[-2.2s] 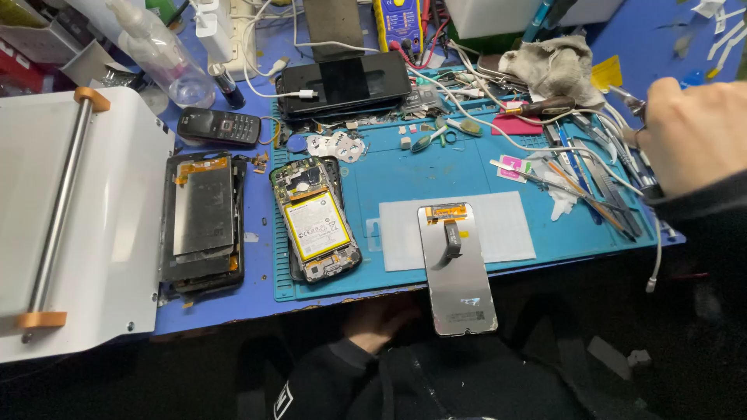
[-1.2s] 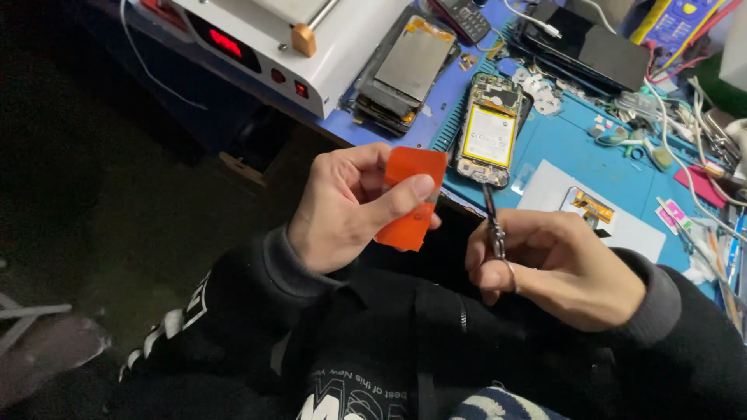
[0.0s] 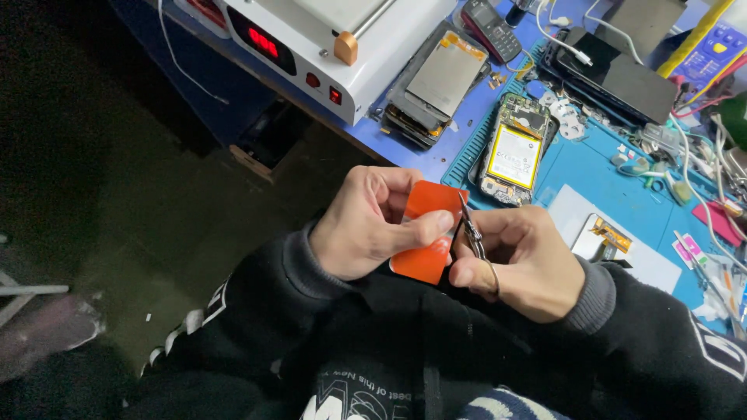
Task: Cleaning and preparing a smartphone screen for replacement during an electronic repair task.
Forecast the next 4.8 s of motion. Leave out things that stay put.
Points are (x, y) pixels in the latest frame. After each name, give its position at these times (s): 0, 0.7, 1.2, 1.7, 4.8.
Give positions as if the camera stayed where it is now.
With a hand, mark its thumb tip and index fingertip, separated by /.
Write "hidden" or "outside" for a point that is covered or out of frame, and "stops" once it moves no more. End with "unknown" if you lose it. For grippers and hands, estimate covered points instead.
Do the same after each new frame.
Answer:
small metal scissors: (474, 237) (500, 267) (482, 279) (465, 284) hidden
orange plastic card: (428, 231) (431, 261) (419, 287) (400, 296) (412, 240)
left hand: (442, 222)/(450, 210) (455, 263)/(460, 260) (443, 289)/(434, 283) (417, 301)/(405, 294) (429, 244)/(436, 238)
right hand: (454, 273)/(465, 274) (489, 320)/(521, 299) (475, 341)/(500, 302) (455, 337)/(480, 291) unknown

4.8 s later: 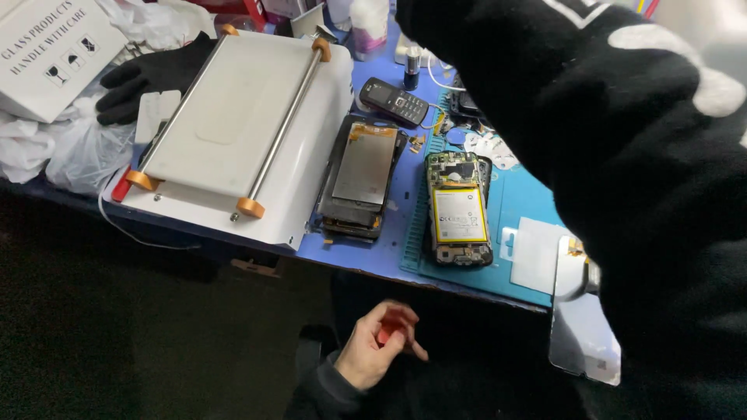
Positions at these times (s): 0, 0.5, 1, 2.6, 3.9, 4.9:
orange plastic card: (388, 334) (382, 339) (367, 368) (389, 327) (414, 343) hidden
clear plastic spray bottle: hidden hidden outside hidden hidden (478, 84)
left hand: (404, 332)/(411, 320) (399, 337)/(404, 331) (388, 364)/(395, 347) (382, 321)/(398, 328) (402, 337)/(422, 321) (421, 310)/(424, 300)

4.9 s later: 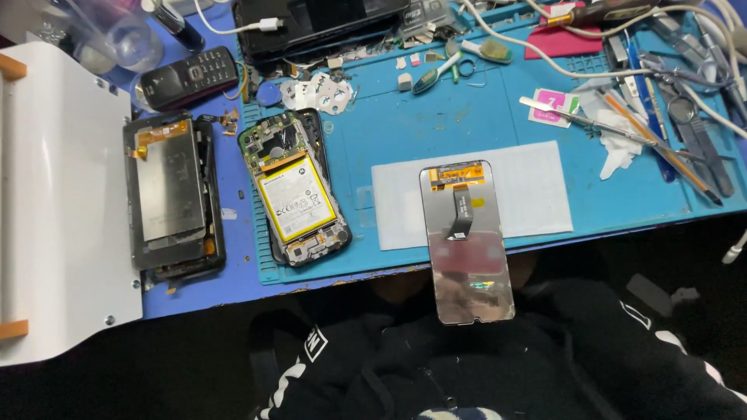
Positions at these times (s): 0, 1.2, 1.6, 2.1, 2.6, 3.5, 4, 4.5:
orange plastic card: hidden (512, 240) (481, 227) (461, 218) (457, 217) (454, 215) (446, 219) (439, 222)
phone screen panel with flex cable: (467, 241) (461, 263) stops
left hand: (338, 289)/(342, 274) (432, 262)/(438, 208) (433, 237)/(438, 213) (431, 215)/(432, 187) (429, 225)/(437, 193) (425, 217)/(427, 195) stops
right hand: (499, 255)/(495, 236) (568, 281)/(521, 242) (526, 253)/(486, 227) (491, 245)/(464, 220) (486, 241)/(455, 217) (491, 233)/(454, 215) (486, 238)/(446, 217) (463, 248)/(432, 224)

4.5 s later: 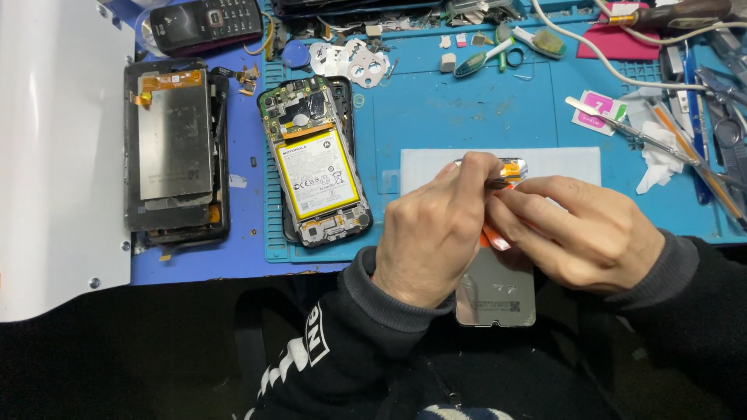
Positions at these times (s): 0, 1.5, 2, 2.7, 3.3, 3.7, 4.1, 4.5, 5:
orange plastic card: (496, 196) (489, 205) (481, 203) (474, 204) (476, 203) (479, 200) (481, 205) (495, 202) (484, 201)
left hand: (485, 187)/(488, 168) (447, 197)/(478, 138) (451, 197)/(467, 176) (445, 201)/(469, 172) (451, 196)/(468, 173) (459, 196)/(476, 174) stops
right hand: (516, 227)/(490, 197) (530, 232)/(506, 197) (527, 228)/(511, 205) (513, 226)/(491, 203) (500, 229)/(477, 204) (498, 228)/(476, 208) (511, 228)/(501, 205) (538, 221)/(519, 199) (521, 231)/(503, 207)

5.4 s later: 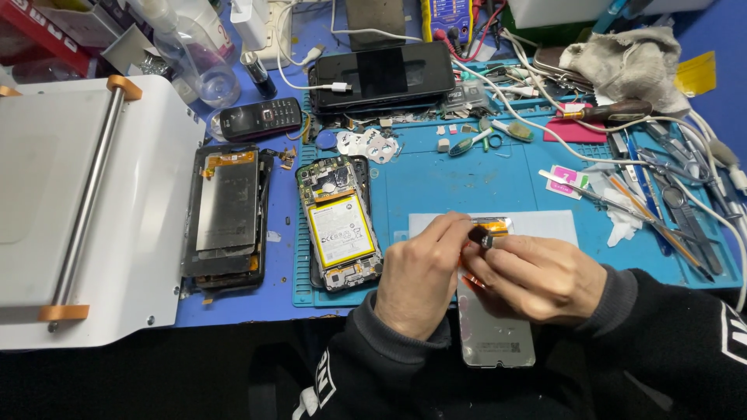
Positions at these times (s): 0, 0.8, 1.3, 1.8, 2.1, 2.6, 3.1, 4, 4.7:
orange plastic card: (470, 257) (470, 254) (468, 256) (471, 253) (472, 257) (492, 254) (479, 257) (480, 256) (472, 258)
left hand: (461, 244)/(471, 225) (454, 247)/(464, 230) (454, 249)/(465, 229) (458, 247)/(468, 229) (455, 248)/(467, 229) (453, 248)/(466, 230) (453, 253)/(467, 231) stops
right hand: (487, 270)/(467, 245) (496, 275)/(474, 247) (498, 279)/(475, 251) (487, 274)/(468, 245) (502, 275)/(483, 249) (525, 274)/(508, 243) (517, 274)/(498, 256) (511, 276)/(505, 261) (500, 280)/(489, 261)

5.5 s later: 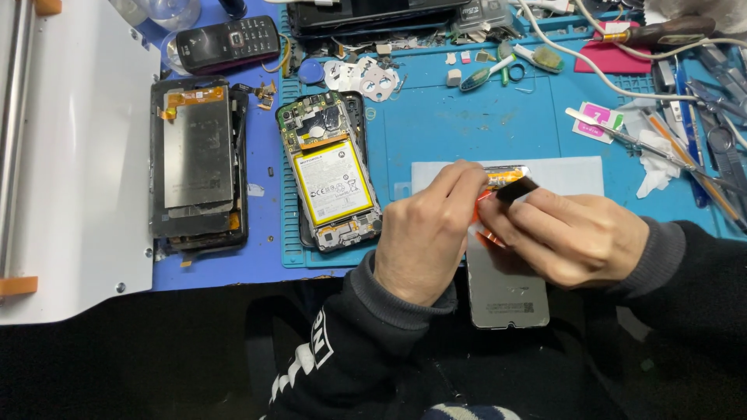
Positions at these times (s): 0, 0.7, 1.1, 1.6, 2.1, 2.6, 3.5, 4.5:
right hand: (506, 234)/(485, 200) (542, 222)/(525, 203) (517, 227)/(492, 203) (504, 229)/(485, 195) (507, 227)/(486, 199) (515, 223)/(490, 194) (542, 231)/(520, 214) (515, 233)/(494, 199)

